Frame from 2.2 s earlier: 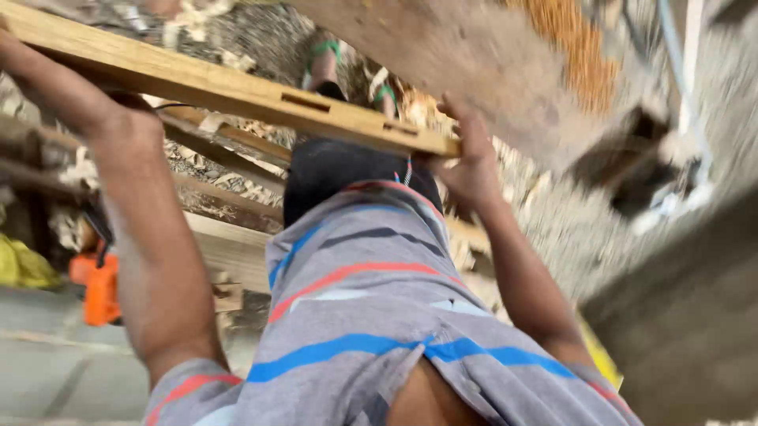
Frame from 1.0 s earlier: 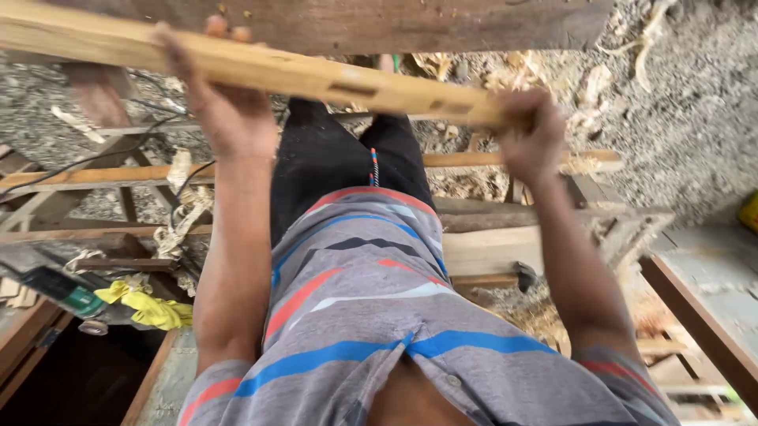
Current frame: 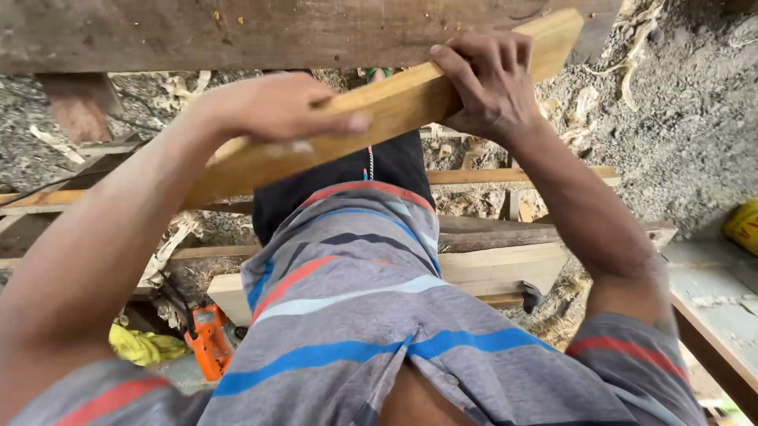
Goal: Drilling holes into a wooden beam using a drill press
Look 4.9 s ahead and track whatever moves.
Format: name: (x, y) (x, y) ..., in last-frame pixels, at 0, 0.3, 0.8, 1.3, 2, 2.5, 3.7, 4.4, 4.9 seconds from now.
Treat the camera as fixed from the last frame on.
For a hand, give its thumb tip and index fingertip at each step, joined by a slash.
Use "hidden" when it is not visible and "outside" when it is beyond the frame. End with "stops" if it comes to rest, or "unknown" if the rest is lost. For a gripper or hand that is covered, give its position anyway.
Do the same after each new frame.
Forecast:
light wooden beam with mortise slots: (367, 116) outside outside outside outside outside outside outside outside
left hand: (372, 114)/(338, 113) (237, 13)/outside outside outside outside outside outside outside (208, 1)/outside
right hand: (438, 89)/(440, 48) (363, 18)/outside outside outside outside outside outside outside outside

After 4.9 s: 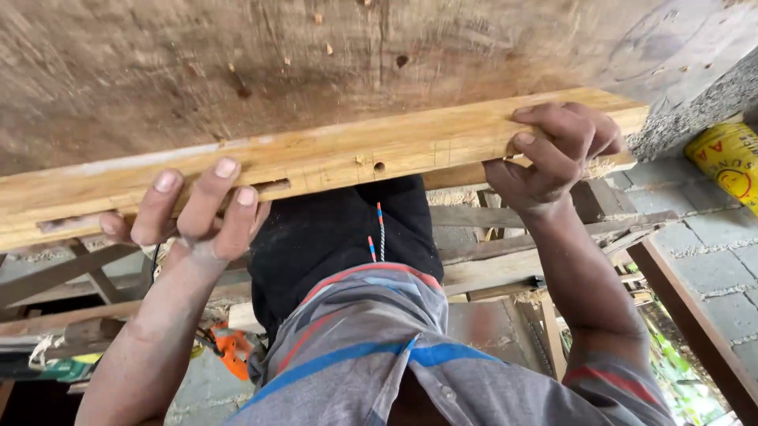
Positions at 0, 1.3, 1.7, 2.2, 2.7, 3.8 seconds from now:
light wooden beam with mortise slots: (314, 160) (321, 148) (269, 77) (242, 44) (247, 23) outside
left hand: (245, 204)/(245, 194) (296, 181)/(246, 164) (290, 116)/(195, 27) (264, 100)/outside (260, 86)/outside (253, 65)/outside
right hand: (513, 146)/(525, 151) (501, 126)/(529, 124) (492, 63)/outside (471, 84)/outside (501, 34)/outside (495, 36)/outside

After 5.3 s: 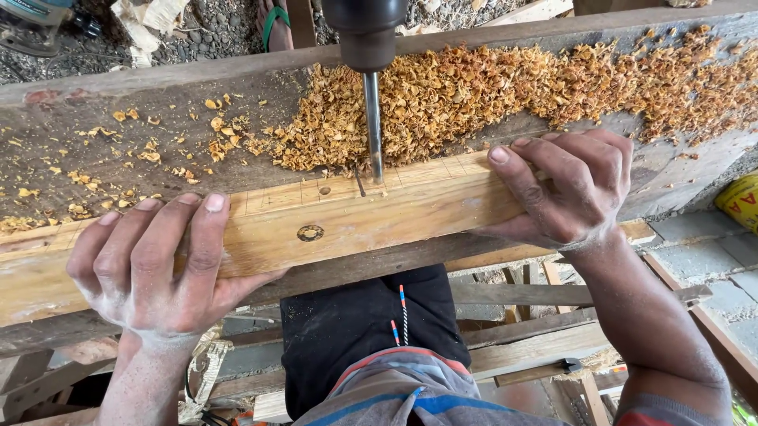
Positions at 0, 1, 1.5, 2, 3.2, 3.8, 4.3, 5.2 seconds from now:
light wooden beam with mortise slots: (275, 233) (284, 243) (295, 231) (297, 230) (289, 217) (295, 229) (295, 213) (290, 214)
left hand: (276, 275)/(215, 198) (290, 275)/(230, 214) (302, 267)/(240, 211) (303, 263)/(240, 207) (295, 251)/(228, 189) (303, 263)/(240, 211) (301, 256)/(231, 194) (296, 256)/(222, 197)
right hand: (473, 235)/(497, 152) (464, 249)/(493, 167) (472, 243)/(500, 160) (484, 234)/(500, 157) (484, 220)/(506, 145) (466, 239)/(494, 154) (480, 225)/(506, 146) (480, 210)/(498, 138)

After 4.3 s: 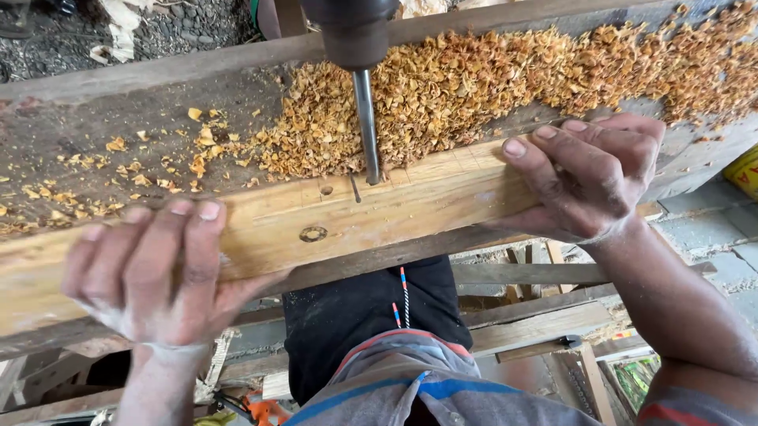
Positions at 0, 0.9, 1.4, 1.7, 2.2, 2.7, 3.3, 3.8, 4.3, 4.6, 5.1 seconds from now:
light wooden beam with mortise slots: (278, 232) (272, 235) (274, 236) (289, 245) (302, 233) (299, 234) (295, 229) (302, 233) (306, 228) (310, 231) (308, 220)
left hand: (288, 276)/(208, 213) (283, 276)/(198, 216) (285, 269)/(208, 206) (298, 277)/(238, 230) (302, 260)/(247, 217) (296, 267)/(247, 213) (289, 253)/(238, 202) (306, 262)/(240, 207) (319, 261)/(249, 210) (324, 261)/(251, 207) (316, 253)/(252, 193)
right hand: (480, 234)/(509, 149) (481, 221)/(501, 143) (477, 231)/(508, 143) (484, 201)/(508, 163) (497, 224)/(525, 151) (491, 227)/(522, 153) (490, 229)/(524, 150) (497, 211)/(536, 133) (517, 213)/(544, 129) (516, 219)/(540, 130) (515, 213)/(549, 130)

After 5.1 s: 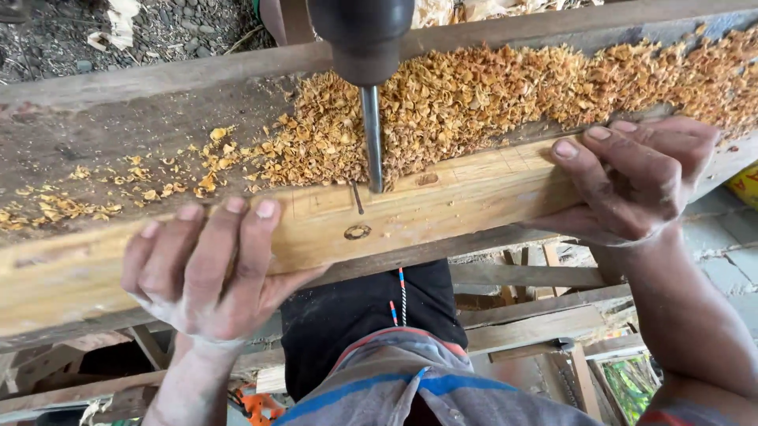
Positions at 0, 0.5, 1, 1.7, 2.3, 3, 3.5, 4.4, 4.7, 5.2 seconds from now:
light wooden beam with mortise slots: (320, 230) (321, 232) (317, 230) (313, 239) (302, 239) (296, 233) (300, 245) (314, 229) stops
left hand: (326, 263)/(265, 202) (323, 262)/(264, 202) (315, 264)/(255, 207) (312, 270)/(260, 222) (303, 271)/(247, 220) (300, 271)/(234, 207) (306, 276)/(243, 229) (320, 260)/(258, 210) (321, 256)/(260, 199) (321, 265)/(256, 210)
right hand: (523, 229)/(561, 150) (520, 230)/(551, 150) (514, 231)/(547, 157) (497, 233)/(528, 177) (497, 231)/(521, 172) (506, 205)/(527, 157) (508, 221)/(531, 156) (525, 190)/(533, 160) (504, 234)/(540, 160) (522, 195)/(535, 154)

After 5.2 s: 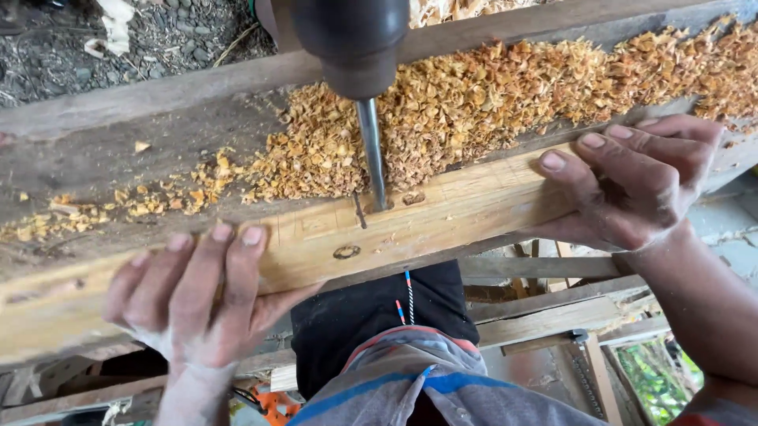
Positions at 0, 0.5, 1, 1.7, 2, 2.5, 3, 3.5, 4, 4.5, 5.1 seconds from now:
light wooden beam with mortise slots: (310, 246) (304, 242) (303, 246) (296, 251) (293, 250) (310, 241) (307, 249) (289, 252) (289, 252) (300, 250) (316, 293)
left hand: (321, 282)/(249, 227) (312, 278)/(234, 221) (312, 277)/(239, 224) (305, 282)/(233, 224) (309, 290)/(230, 227) (318, 281)/(252, 216) (318, 287)/(240, 220) (309, 290)/(227, 225) (304, 286)/(226, 224) (313, 288)/(238, 219) (379, 324)/(309, 285)
right hand: (535, 201)/(548, 156) (518, 217)/(549, 148) (512, 234)/(548, 155) (512, 236)/(545, 154) (519, 212)/(553, 152) (525, 222)/(562, 148) (526, 193)/(560, 155) (535, 148)/(556, 152) (511, 202)/(544, 151) (517, 220)/(560, 149) (505, 244)/(507, 216)

